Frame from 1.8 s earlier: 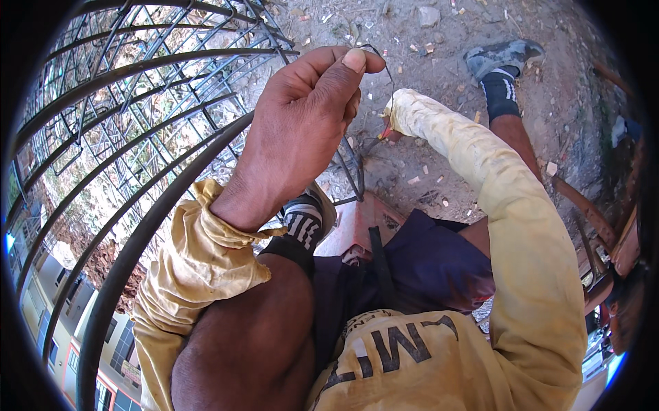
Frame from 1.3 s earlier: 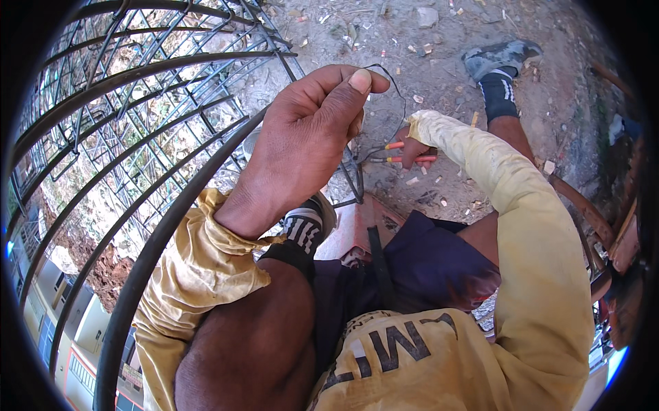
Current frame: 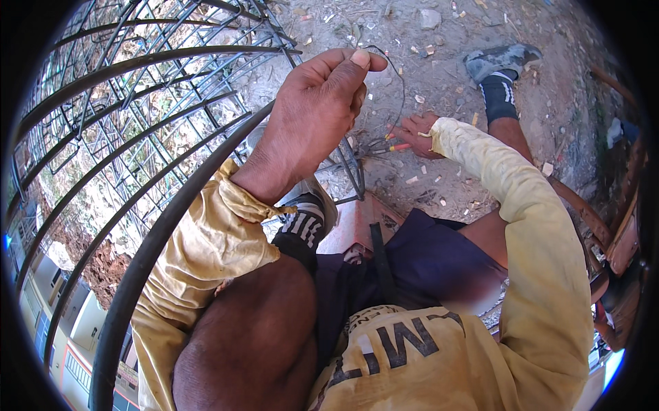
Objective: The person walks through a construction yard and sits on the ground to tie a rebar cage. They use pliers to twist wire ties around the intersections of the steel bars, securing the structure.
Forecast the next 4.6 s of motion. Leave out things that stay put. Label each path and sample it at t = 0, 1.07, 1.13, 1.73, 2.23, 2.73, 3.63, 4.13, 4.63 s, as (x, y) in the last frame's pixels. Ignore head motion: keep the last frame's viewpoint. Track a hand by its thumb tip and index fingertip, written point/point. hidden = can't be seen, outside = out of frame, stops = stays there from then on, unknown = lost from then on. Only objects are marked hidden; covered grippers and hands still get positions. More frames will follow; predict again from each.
thin tie wire: (398, 75) (403, 85) (403, 85) (408, 87) (403, 96) (404, 100) (406, 95) stops
left hand: (370, 58)/(386, 75) (370, 74)/(378, 84) (367, 70)/(375, 79) (373, 71)/(380, 83) (372, 79)/(381, 92) (375, 82)/(382, 94) stops
right hand: (414, 148)/(395, 129) (410, 162)/(413, 153) (411, 153)/(403, 136) (406, 149)/(402, 137) (420, 154)/(411, 146) (425, 169)/(410, 161) (422, 170)/(411, 162) (414, 163)/(406, 152) (416, 165)/(410, 150)

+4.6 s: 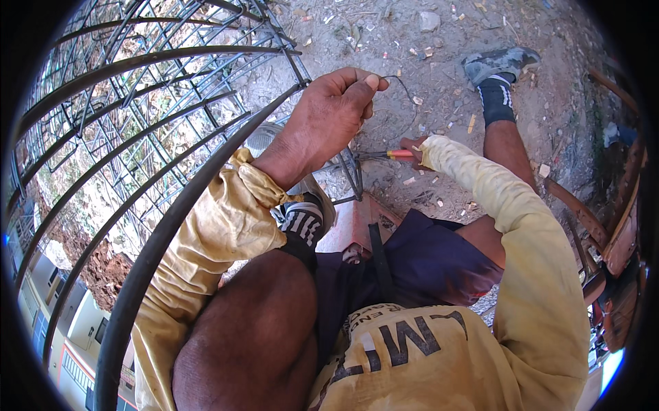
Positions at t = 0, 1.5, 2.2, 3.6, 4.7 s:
thin tie wire: (408, 95) (407, 90) (387, 93) (388, 120) (365, 132)
left hand: (381, 81)/(386, 93) (370, 71)/(380, 86) (355, 83)/(362, 95) (364, 106)/(363, 98) (344, 126)/(342, 123)
right hand: (414, 166)/(408, 151) (414, 159)/(404, 136) (398, 146)/(415, 139) (392, 144)/(415, 167) (402, 164)/(408, 148)

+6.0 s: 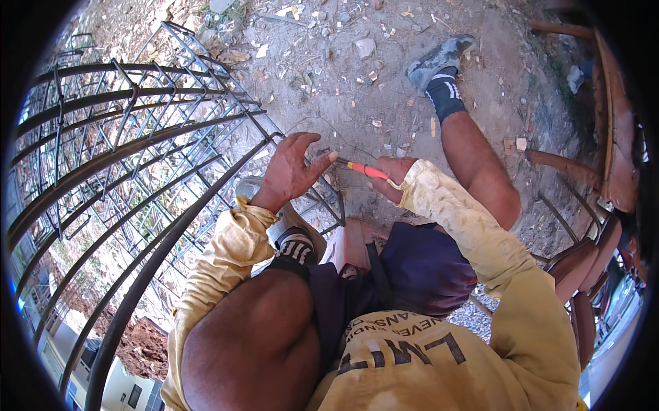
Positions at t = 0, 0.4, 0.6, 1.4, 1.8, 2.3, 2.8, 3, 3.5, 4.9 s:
orange-handled pliers: (352, 166) (356, 186) (379, 151) (389, 155) (397, 160) stops
thin tie wire: (329, 150) (321, 120) (305, 129) (327, 131) (348, 139) (353, 196) (373, 162) (366, 163) (338, 165) (309, 154)
left hand: (333, 159)/(317, 138) (344, 162)/(339, 155) (322, 168)/(335, 175) (301, 133)/(297, 135) (309, 127)/(316, 143) (344, 156)/(352, 183) (361, 145)/(372, 157) (348, 170)/(345, 189) (308, 190)/(298, 174) (307, 177)/(295, 165)
right hand: (375, 186)/(383, 177) (396, 206)/(393, 191) (407, 188)/(405, 175) (389, 177)/(392, 177) (390, 151)/(374, 168) (434, 139)/(418, 142) (385, 172)/(382, 187) (385, 160)/(391, 162) (356, 165)/(354, 161) (314, 150)/(315, 150)

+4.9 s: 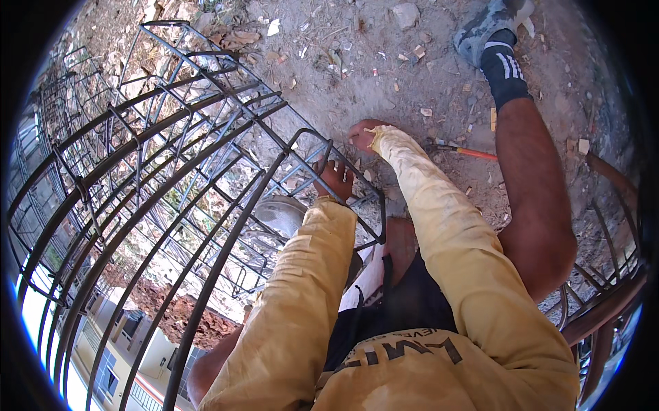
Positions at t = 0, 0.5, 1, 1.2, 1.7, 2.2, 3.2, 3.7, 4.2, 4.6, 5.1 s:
thin tie wire: (346, 144) (336, 147) (338, 148) (338, 147) (335, 147) (337, 138) (338, 148) (338, 142) (331, 130) (330, 140) (339, 140)
left hand: (346, 169)/(332, 154) (324, 167)/(324, 164) (342, 156)/(335, 150) (341, 159)/(333, 153) (352, 169)/(343, 155) (351, 165)/(336, 151) (355, 161)/(345, 145) (355, 169)/(343, 150) (351, 170)/(345, 151) (353, 171)/(344, 151) (354, 169)/(349, 154)
right hand: (352, 141)/(353, 139) (339, 138)/(340, 136) (344, 148)/(337, 138) (345, 151)/(339, 144) (339, 151)/(339, 146) (338, 139)/(342, 137) (342, 151)/(343, 147) (340, 139)/(344, 137) (332, 131)/(337, 126) (329, 133)/(333, 129) (340, 136)/(341, 132)

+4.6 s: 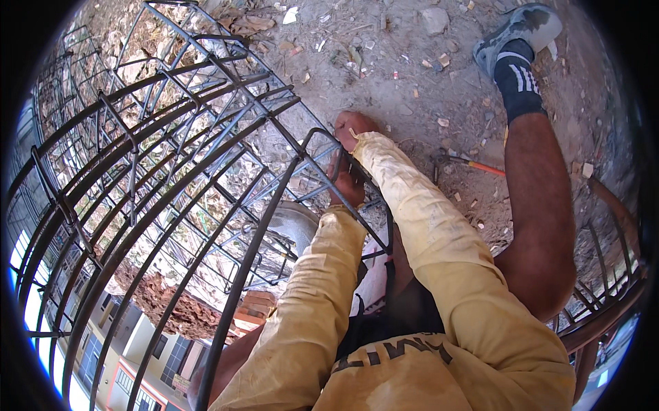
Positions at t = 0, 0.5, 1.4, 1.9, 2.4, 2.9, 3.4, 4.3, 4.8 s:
thin tie wire: (338, 139) (347, 140) (347, 149) (357, 135) (358, 127) (338, 132) (337, 141) (338, 141) (337, 149)
left hand: (360, 173)/(352, 152) (360, 170)/(356, 155) (357, 162)/(353, 157) (361, 165)/(358, 153) (339, 148)/(346, 144) (343, 133)/(357, 131) (327, 150)/(346, 144) (325, 143)/(344, 140) (323, 142)/(343, 141)
right hand: (338, 132)/(341, 127) (349, 136)/(350, 132) (351, 150)/(356, 150) (360, 134)/(365, 134) (359, 116)/(365, 115) (337, 118)/(340, 114) (335, 135)/(329, 127) (335, 137)/(334, 134) (326, 149)/(330, 144)

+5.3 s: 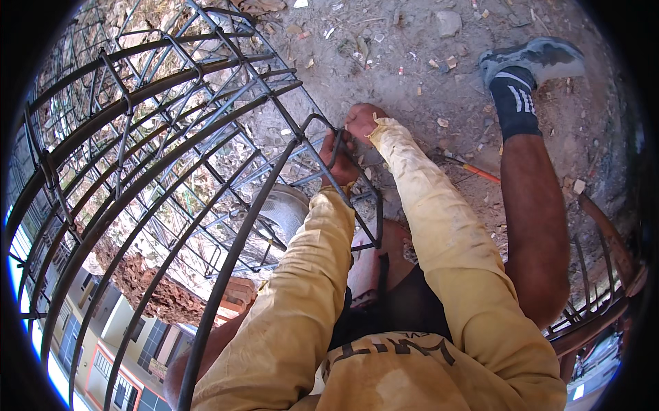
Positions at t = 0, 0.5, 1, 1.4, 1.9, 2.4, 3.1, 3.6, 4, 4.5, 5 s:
orange-handled pliers: (461, 165) (461, 165) (461, 165) (461, 165) (461, 165) (461, 165) (438, 182) outside outside (403, 173) (375, 117)
left hand: (326, 132)/(343, 130) (332, 130)/(351, 137) (330, 130)/(345, 138) (331, 130)/(344, 137) (329, 132)/(347, 130) (334, 164)/(351, 162) (333, 265)/(320, 240) outside/(117, 375) unknown
right hand: (349, 129)/(347, 126) (349, 131)/(349, 137) (352, 130)/(348, 126) (351, 135)/(350, 130) (341, 129)/(348, 138) (400, 134)/(408, 137) (437, 156)/(439, 145) (505, 260)/(510, 234) (577, 282)/(576, 253) (404, 176)/(400, 160) (390, 134)/(393, 128)

